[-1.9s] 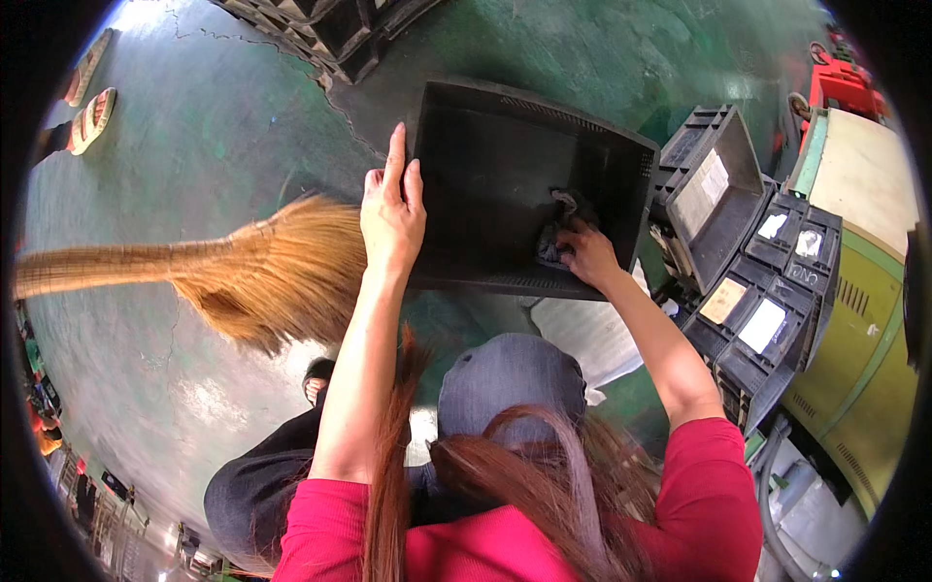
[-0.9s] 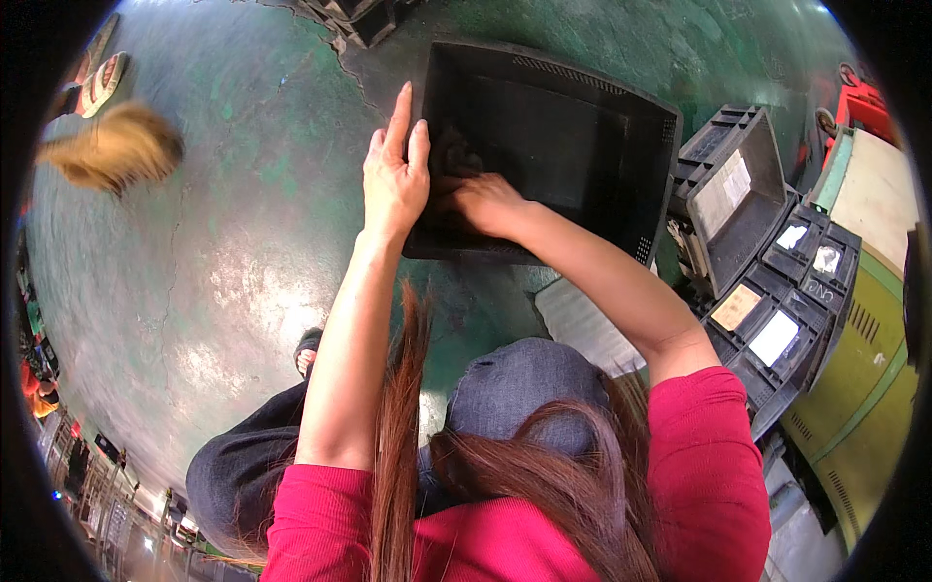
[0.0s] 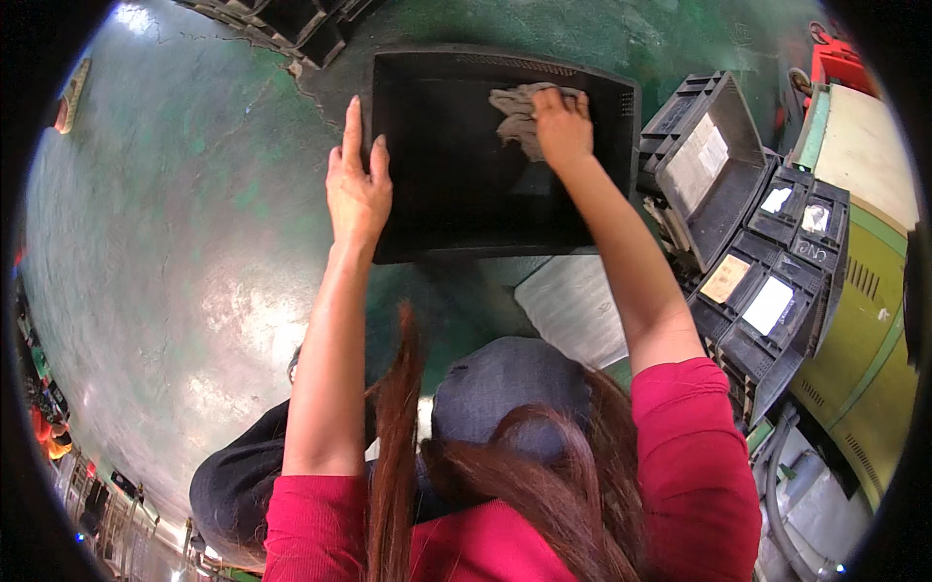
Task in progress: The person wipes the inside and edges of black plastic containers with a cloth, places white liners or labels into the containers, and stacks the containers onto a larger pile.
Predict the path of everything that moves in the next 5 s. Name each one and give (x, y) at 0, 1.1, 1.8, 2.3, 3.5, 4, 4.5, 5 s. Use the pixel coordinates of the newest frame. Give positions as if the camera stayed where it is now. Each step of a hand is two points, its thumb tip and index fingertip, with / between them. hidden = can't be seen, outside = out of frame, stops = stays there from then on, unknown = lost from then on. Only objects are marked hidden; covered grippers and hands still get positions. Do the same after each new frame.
black plastic container: (498, 153) (513, 165) (510, 203) (514, 188) (477, 154) (489, 147) (481, 146) (554, 206)
gray cleaning cloth: (524, 116) (381, 213) (423, 101) (479, 107) (603, 159) (432, 235) (598, 205) (552, 178)
white liner sheet: (572, 308) (572, 308) (572, 308) (572, 308) (572, 308) (572, 308) (572, 308) (594, 323)
left hand: (380, 143)/(353, 100) (375, 153)/(381, 128) (415, 177)/(363, 132) (408, 179)/(390, 118) (355, 169)/(326, 124) (367, 142)/(338, 111) (368, 134)/(332, 107) (619, 161)/(589, 141)
right hand: (545, 112)/(544, 103) (384, 253)/(378, 246) (441, 61)/(449, 50) (496, 82)/(512, 70) (608, 160)/(617, 156) (397, 253)/(405, 254) (596, 223)/(606, 227) (631, 281)/(636, 277)

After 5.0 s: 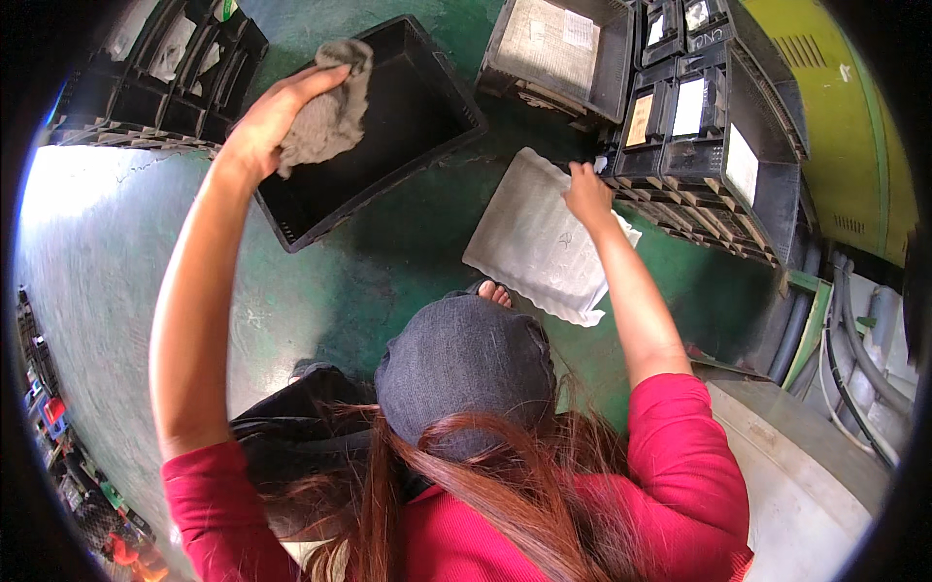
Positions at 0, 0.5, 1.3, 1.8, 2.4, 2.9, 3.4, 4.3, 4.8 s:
black plastic container: (376, 134) (376, 134) (376, 134) (376, 134) (376, 134) (331, 135) (378, 132) hidden hidden
gray cleaning cloth: (329, 109) (212, 193) (130, 271) (146, 241) (151, 245) (144, 255) (134, 201) (236, 163) (199, 179)
white liner sheet: (542, 236) (546, 166) (326, 110) (298, 117) (308, 135) (260, 145) (326, 144) hidden hidden
left hand: (343, 66)/(355, 74) (207, 172)/(226, 152) (124, 254)/(131, 241) (144, 224)/(147, 225) (150, 234)/(150, 234) (141, 243)/(142, 240) (129, 189)/(131, 176) (226, 153)/(227, 146) (186, 169)/(192, 161)
right hand: (568, 184)/(572, 178) (670, 132)/(668, 123) (307, 80)/(301, 71) (362, 179)/(353, 104) (359, 181)/(354, 112) (458, 78)/(470, 56) (518, 123)/(529, 81) unknown

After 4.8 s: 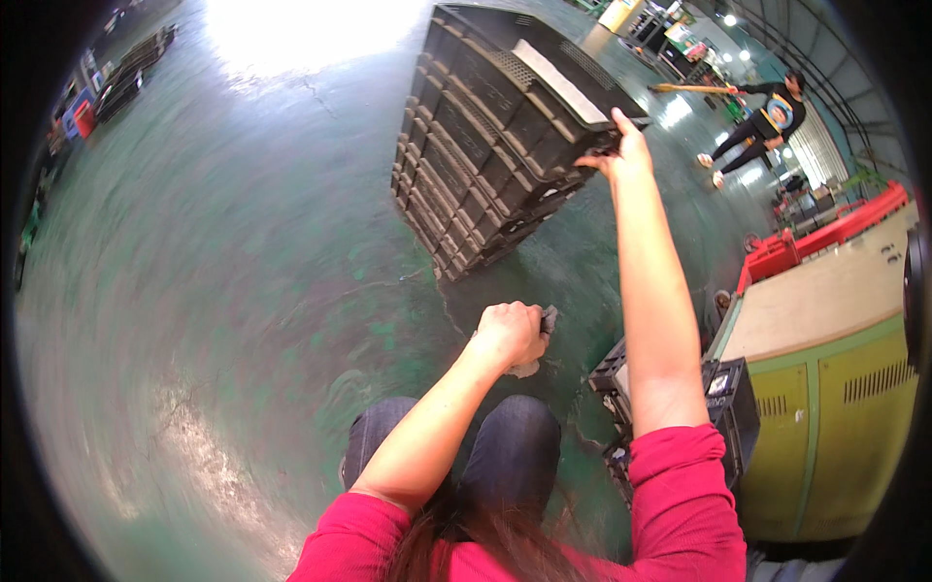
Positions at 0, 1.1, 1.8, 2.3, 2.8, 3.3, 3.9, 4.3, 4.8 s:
black plastic container: (532, 87) (575, 118) stops
gray cleaning cloth: (536, 342) (604, 358) (504, 377) (509, 369) (534, 355) (532, 358) (543, 364) (540, 360) (542, 374)
white liner sheet: (558, 81) hidden hidden hidden hidden (586, 103) stops
black plastic container: (728, 407) (732, 458) (601, 393) (597, 367) (605, 347) (605, 335) (601, 340) (597, 343) (591, 374)
white paper label: (718, 384) (735, 439) (600, 395) (601, 374) (623, 353) (620, 340) (624, 340) (624, 343) (616, 383)
left hand: (545, 336)/(531, 324) (621, 325)/(618, 336) (575, 359)/(546, 333) (569, 355)/(540, 333) (588, 328)/(551, 318) (582, 332)/(553, 320) (593, 333)/(561, 325) (591, 336)/(565, 323) (595, 359)/(571, 340)
right hand: (612, 103)/(599, 116) (735, 466)/(750, 461) (595, 310)/(614, 327) (636, 328)/(634, 316) (603, 371)/(605, 362) (572, 384)/(573, 381) (594, 391)/(594, 385) (583, 394)/(584, 383) (604, 415)/(606, 413)

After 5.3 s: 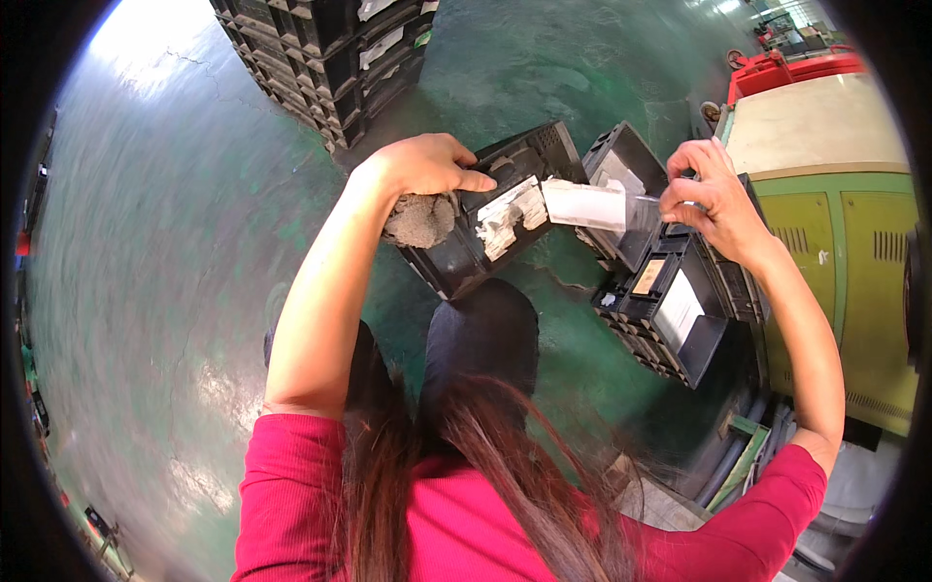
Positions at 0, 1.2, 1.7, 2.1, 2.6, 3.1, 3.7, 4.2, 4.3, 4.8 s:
gray cleaning cloth: (419, 220) (465, 251) (455, 241) (454, 232) (456, 235) (453, 228) (424, 206) (336, 202) (343, 230) (351, 308)
black plastic container: (492, 211) (542, 250) (542, 250) (542, 250) (542, 250) (542, 250) (542, 250) (526, 182) (493, 167) (451, 239)
white paper label: (585, 205) (570, 54) (520, 106) (543, 90) (540, 132) (513, 134) (661, 157) hidden hidden hidden
white liner sheet: hidden hidden hidden hidden hidden hidden hidden hidden (500, 149) (447, 233)
left hand: (494, 190)/(469, 171) (504, 72)/(565, 164) (533, 130)/(543, 130) (522, 135)/(549, 123) (516, 130)/(544, 125) (513, 138)/(511, 138) (451, 83)/(456, 77) (383, 104)/(360, 131) (398, 129)/(365, 173) (364, 255)/(340, 247)
right hand: (675, 218)/(679, 205) (608, 108)/(621, 99) (549, 148)/(557, 143) (538, 136)/(573, 125) (562, 117)/(559, 97) (571, 139)/(555, 104) (681, 165)/(697, 162) (537, 186)/(549, 186) (472, 206)/(482, 191) (441, 276)/(423, 231)

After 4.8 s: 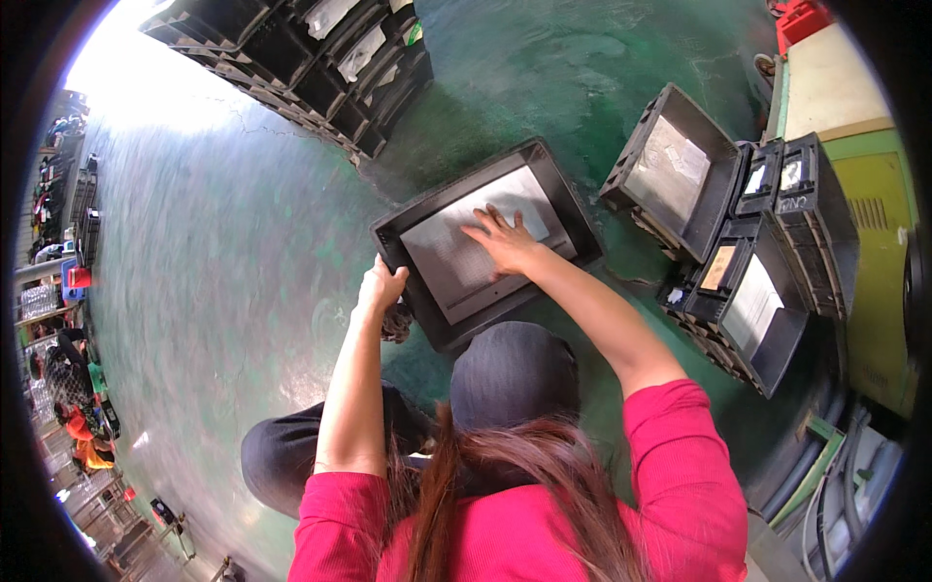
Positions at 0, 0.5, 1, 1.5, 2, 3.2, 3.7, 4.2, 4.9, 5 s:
gray cleaning cloth: (396, 322) (392, 323) (256, 322) (276, 325) (278, 321) (237, 277) (498, 173) (574, 143) (493, 203) (474, 197)
black plastic container: (488, 244) (487, 246) (492, 240) (489, 233) (490, 170) (492, 207) (486, 229) (490, 214) (511, 226) (512, 225)
white liner sheet: (481, 240) (472, 223) (683, 124) (678, 165) stops
left hand: (403, 268)/(381, 260) (408, 266)/(374, 258) (297, 271)/(287, 255) (281, 272)/(275, 261) (269, 248)/(262, 245) (162, 189)/(164, 171) outside (419, 193)/(391, 193) (432, 212)/(415, 201) (435, 213)/(413, 200)
right hand: (488, 282)/(465, 235) (492, 238)/(493, 234) (680, 143)/(689, 137) (538, 288)/(543, 274) (577, 199)/(548, 202) (542, 269)/(540, 247) (586, 137)/(585, 112) (618, 37)/(580, 38) (458, 239)/(455, 208) (461, 235)/(453, 212)

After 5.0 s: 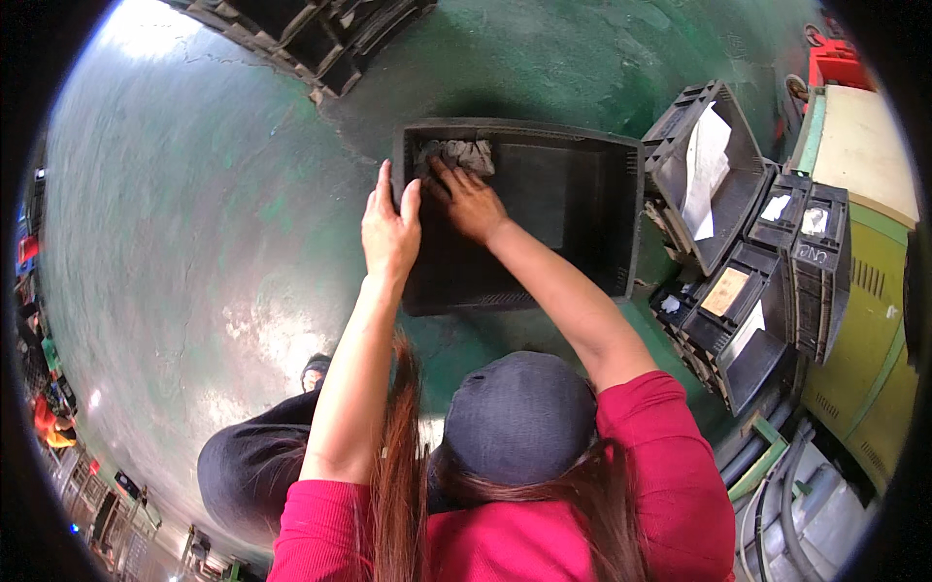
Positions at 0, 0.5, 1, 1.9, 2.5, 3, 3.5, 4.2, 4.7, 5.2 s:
gray cleaning cloth: (459, 157) (520, 178) (588, 171) (463, 233) (471, 203) (560, 205) (542, 205) (530, 191) (498, 207) (508, 225)
left hand: (414, 183)/(384, 161) (419, 189)/(398, 157) (418, 185)/(397, 152) (422, 181)/(403, 145) (431, 180)/(413, 145) (429, 176)/(409, 142) stops
right hand: (438, 202)/(430, 173) (478, 174)/(482, 163) (576, 187)/(583, 188) (449, 259)/(429, 244) (446, 227)/(434, 210) (573, 208)/(581, 201) (575, 205)/(577, 200) (479, 177)/(481, 144) (456, 259)/(433, 242) (524, 281)/(505, 263)

